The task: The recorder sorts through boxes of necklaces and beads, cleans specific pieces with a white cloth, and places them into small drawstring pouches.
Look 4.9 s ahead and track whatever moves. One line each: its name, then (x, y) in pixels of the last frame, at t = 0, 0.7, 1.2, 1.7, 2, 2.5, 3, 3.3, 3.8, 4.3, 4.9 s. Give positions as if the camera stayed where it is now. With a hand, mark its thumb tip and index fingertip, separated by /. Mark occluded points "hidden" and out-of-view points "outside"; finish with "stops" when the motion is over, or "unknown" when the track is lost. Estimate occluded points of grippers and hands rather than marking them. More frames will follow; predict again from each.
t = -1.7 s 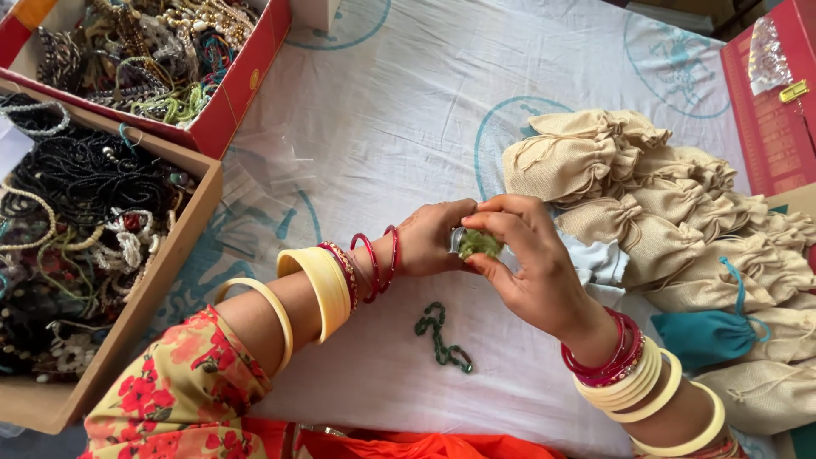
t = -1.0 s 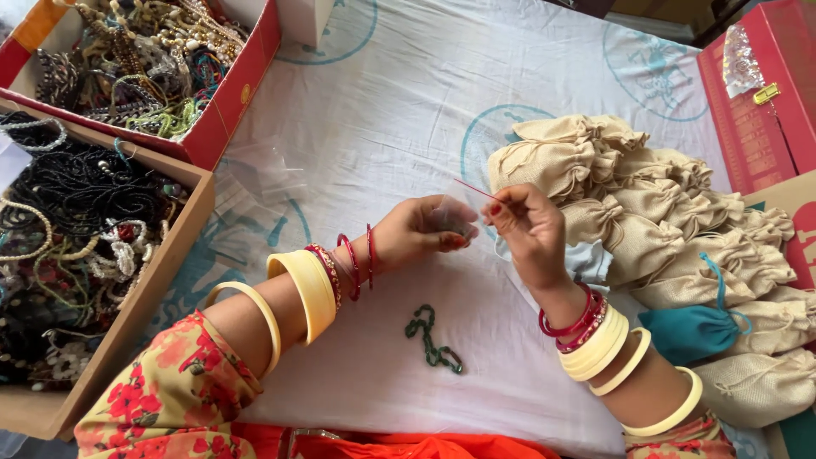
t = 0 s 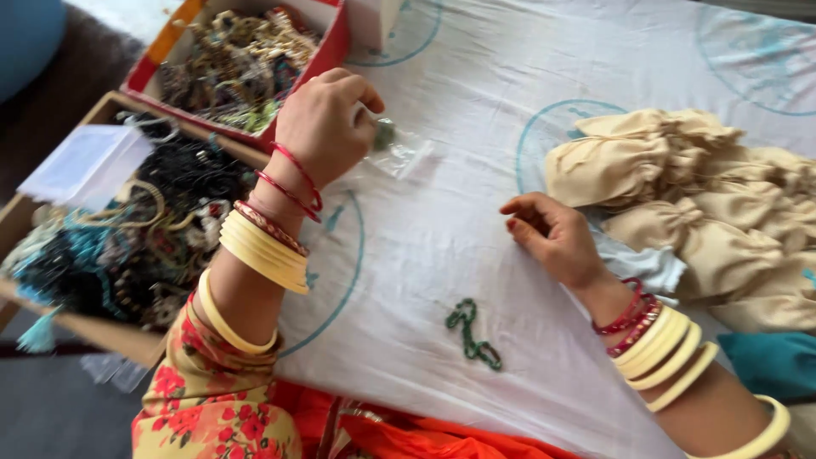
small clear zip bag: (371, 130) (402, 149) stops
small clear zip bag: hidden hidden (387, 111) (496, 202) (488, 212) (486, 219) (488, 227) (478, 227) (468, 221) (459, 202) (484, 250)
dark green bead strand: (471, 337) (471, 337) (471, 337) (471, 337) (471, 337) (471, 337) (471, 337) (471, 337) (471, 337) (469, 343) (503, 252)
left hand: (367, 118)/(380, 110) (332, 134)/(334, 136) (386, 109)/(366, 115) (500, 214)/(490, 199) (494, 225)/(499, 207) (498, 229)/(482, 220) (512, 276)/(516, 211) (506, 269)/(510, 214) (500, 264)/(497, 224) (491, 241)/(478, 205) (514, 293)/(521, 249)
right hand: (511, 224)/(506, 213) (510, 231)/(505, 221) (504, 232)/(503, 222) (515, 225)/(508, 220) (506, 233)/(504, 213) (506, 232)/(515, 217) (511, 234)/(504, 237) (508, 240)/(496, 236) (509, 251)/(505, 232) (493, 353)/(475, 351) (515, 258)/(502, 244)

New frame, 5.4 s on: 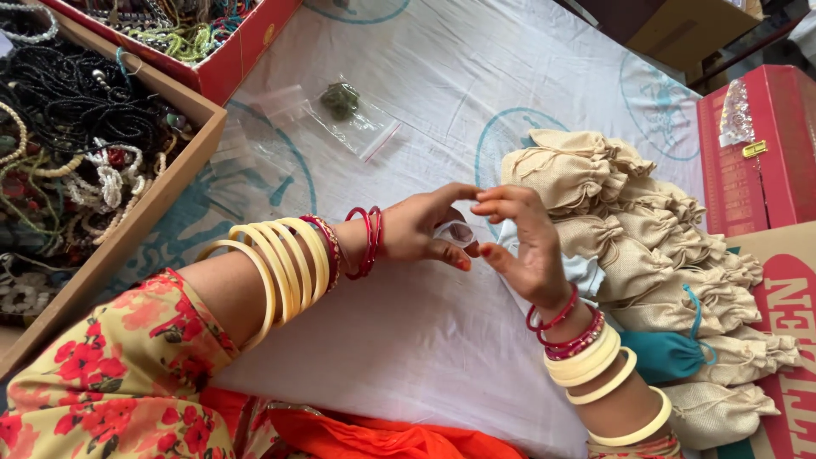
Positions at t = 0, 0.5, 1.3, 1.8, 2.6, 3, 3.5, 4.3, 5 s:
small clear zip bag: (454, 235) (457, 226) (454, 175) (333, 94) (329, 86) stops
dark green bead strand: (456, 236) (449, 238) (449, 187) (327, 96) (318, 82) stops
left hand: (467, 266)/(488, 201) (467, 218)/(470, 224) (448, 177)/(448, 169) (332, 101)/(334, 91) (453, 240)/(470, 218) (447, 224)/(456, 206) (447, 225)/(460, 206) (405, 172)/(397, 169) (163, 49)/(147, 11)
right hand: (477, 239)/(477, 209) (486, 222)/(487, 215) (519, 205)/(500, 193) (490, 216)/(481, 194) (590, 301)/(604, 302) outside outside (425, 240)/(423, 196) (433, 239)/(432, 196)

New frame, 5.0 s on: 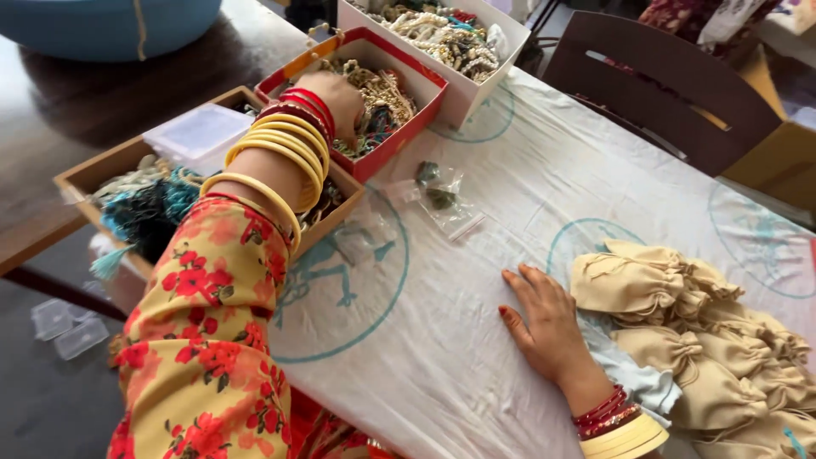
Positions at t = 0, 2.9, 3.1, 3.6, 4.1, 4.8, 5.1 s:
thin pale green necklace: hidden hidden (510, 226) (524, 276) (469, 260) (462, 273) (462, 273)
cream necklace with metal beads: hidden hidden hidden hidden hidden (382, 56) (480, 137)
left hand: (348, 139)/(346, 118) (466, 45)/(475, 40) (570, 176)/(573, 165) (525, 250)/(539, 207) (368, 82)/(361, 64) (390, 87)/(396, 77) (492, 76)/(501, 73)
right hand: (503, 309)/(509, 273) (503, 311)/(509, 275) (540, 329)/(554, 257) (529, 333)/(518, 322) (500, 314)/(503, 284) stops

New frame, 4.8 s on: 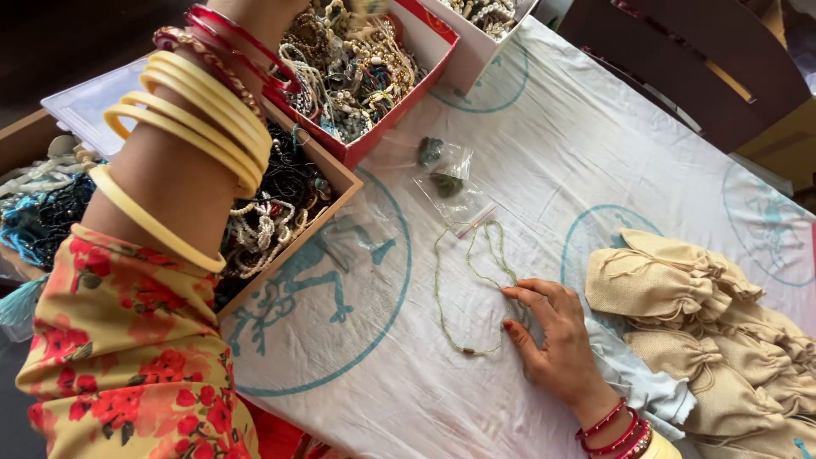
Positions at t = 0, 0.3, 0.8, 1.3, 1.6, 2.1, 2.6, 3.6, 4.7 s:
cream necklace with metal beads: (360, 10) (486, 122) (465, 290) (469, 302) (488, 299) (445, 28) hidden hidden hidden
black bead necklace: hidden hidden hidden hidden hidden hidden hidden (531, 340) (589, 310)
left hand: (372, 54)/(379, 40) (516, 54)/(528, 50) (340, 64)/(327, 36) (311, 35)/(312, 30) (338, 49)/(339, 36) outside (339, 52)/(340, 50) (547, 271)/(535, 263) (533, 315)/(539, 306)
right hand: (507, 323)/(508, 291) (502, 327)/(506, 296) (509, 320)/(518, 285) (493, 330)/(496, 300) (534, 307)/(536, 302) (515, 27)/outside (462, 306)/(461, 279) (562, 357)/(542, 290) (665, 307)/(658, 302)

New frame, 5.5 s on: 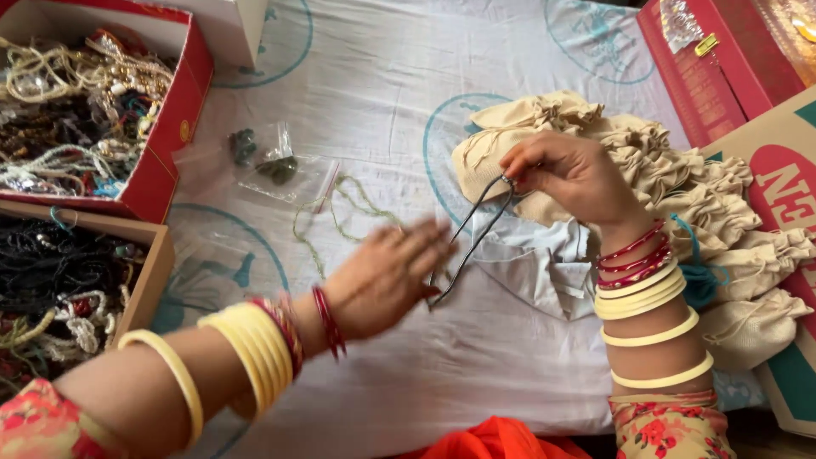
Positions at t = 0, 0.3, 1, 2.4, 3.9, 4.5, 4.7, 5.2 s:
thin pale green necklace: (339, 219) (366, 211) (383, 316) (345, 246) stops
black bead necklace: (474, 236) (502, 226) (461, 269) (424, 250) (434, 214) (437, 220) (422, 268) (434, 218)
white cleaning cloth: (538, 258) (538, 258) (538, 258) (395, 184) (405, 264) (412, 265) (433, 246) (421, 286)
left hand: (434, 297)/(450, 248) (419, 299)/(439, 245) (412, 252)/(388, 254) (443, 320)/(438, 309) (428, 334)/(439, 320) (420, 338)/(431, 326) stops
right hand: (519, 179)/(513, 172) (562, 165)/(559, 159) (508, 188)/(507, 159) (422, 210)/(400, 202) (427, 284)/(398, 273) (434, 289)/(399, 281) (442, 236)/(411, 230) (430, 256)/(403, 250)

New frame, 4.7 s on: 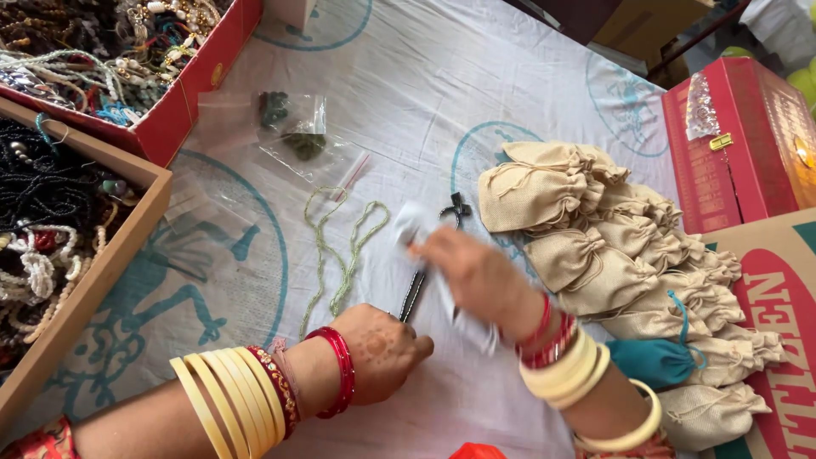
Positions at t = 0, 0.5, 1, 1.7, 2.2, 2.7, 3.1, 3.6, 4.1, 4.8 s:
black bead necklace: (416, 288) (439, 239) (452, 232) (420, 294) (437, 255) (438, 240) (515, 317) (473, 240) (456, 210) (436, 282)
white cleaning cloth: (436, 268) (415, 308) (429, 268) (451, 300) (473, 224) (494, 298) (566, 217) (577, 208) (447, 241) (444, 204)
left hand: (395, 367)/(404, 355) (397, 364)/(407, 353) (400, 362)/(407, 353) (401, 369)/(407, 355) (411, 342)/(416, 301) (383, 256)/(407, 239) (530, 255)/(563, 244) (470, 255)/(479, 244) (451, 361)/(445, 338) (427, 431)/(418, 402)
right hand: (444, 260)/(414, 246) (429, 278)/(402, 265) (430, 309)/(393, 283) (444, 275)/(429, 265) (476, 198)/(484, 183) (466, 300)/(468, 299) (552, 202)/(566, 195) (569, 197)/(592, 187) (461, 268)/(439, 262) (435, 221)/(426, 202)

